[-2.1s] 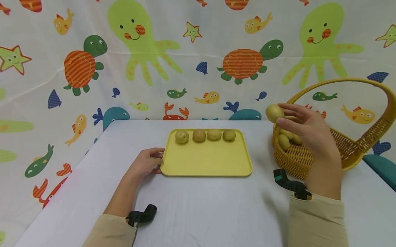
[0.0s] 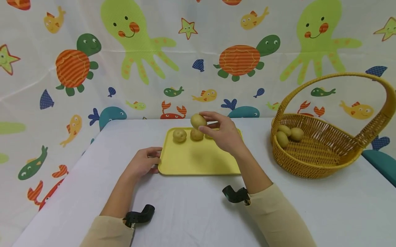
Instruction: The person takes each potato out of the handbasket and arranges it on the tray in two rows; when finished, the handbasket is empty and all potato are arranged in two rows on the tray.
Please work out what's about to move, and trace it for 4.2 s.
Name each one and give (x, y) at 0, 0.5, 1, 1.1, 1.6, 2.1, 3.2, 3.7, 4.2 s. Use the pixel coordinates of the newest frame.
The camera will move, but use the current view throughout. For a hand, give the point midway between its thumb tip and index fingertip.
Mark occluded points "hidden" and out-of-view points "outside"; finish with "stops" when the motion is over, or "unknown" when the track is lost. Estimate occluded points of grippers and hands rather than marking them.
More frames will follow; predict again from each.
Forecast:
round yellow-brown potato: (198, 121) (186, 135) (182, 147) (181, 150) (177, 157) stops
right hand: (196, 121) (183, 134) (178, 147) (177, 150) (172, 156) (174, 154) (179, 144) (190, 126) (203, 117)

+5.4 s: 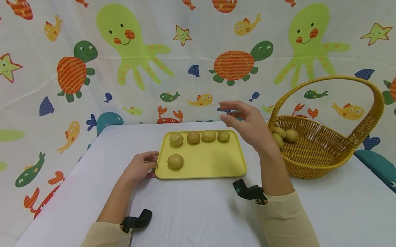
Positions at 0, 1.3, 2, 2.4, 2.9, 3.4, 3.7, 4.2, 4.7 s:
right hand: (218, 110) (253, 101) (276, 104) (286, 112) (279, 127) (276, 137) stops

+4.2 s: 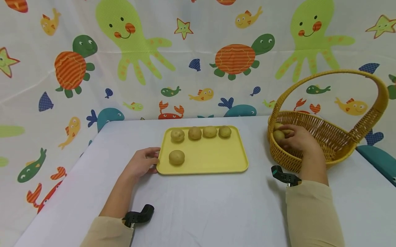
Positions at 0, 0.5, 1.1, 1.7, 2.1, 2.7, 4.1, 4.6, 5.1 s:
large yellow-brown potato: (279, 137) (280, 135) (281, 133) (286, 125) (287, 122) (289, 119) (252, 115) (237, 119) (226, 125)
right hand: (277, 135) (278, 134) (279, 132) (285, 121) (287, 120) (289, 116) (252, 113) (237, 118) (226, 123)

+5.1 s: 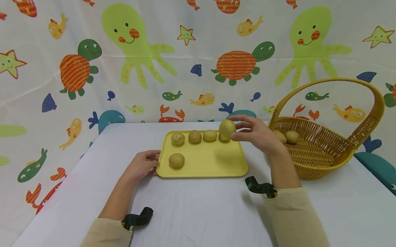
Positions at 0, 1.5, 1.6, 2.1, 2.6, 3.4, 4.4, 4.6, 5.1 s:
large yellow-brown potato: (227, 129) (198, 155) (197, 156) (193, 158) (195, 157) stops
right hand: (227, 128) (195, 154) (194, 155) (189, 157) (193, 156) (195, 155) (199, 142) (201, 138) (208, 130)

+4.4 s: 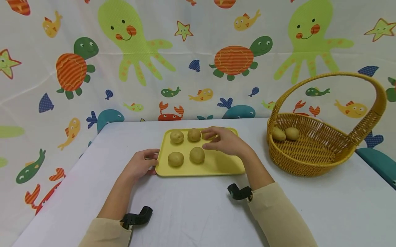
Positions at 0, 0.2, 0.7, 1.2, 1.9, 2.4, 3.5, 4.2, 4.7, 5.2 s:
right hand: (198, 140) (200, 137) (207, 129) (217, 119) (228, 111) (244, 105) (281, 113) (275, 126) (273, 130) (271, 130)

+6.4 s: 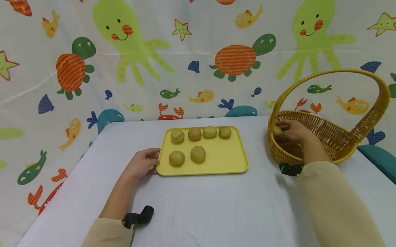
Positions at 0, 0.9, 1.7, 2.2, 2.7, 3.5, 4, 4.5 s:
oval yellow-brown potato: (278, 132) (283, 126) (288, 127) (293, 125) (294, 124) (296, 117) (291, 115) (286, 115)
right hand: (274, 131) (279, 125) (284, 124) (290, 121) (290, 119) (293, 113) (288, 112) (284, 112)

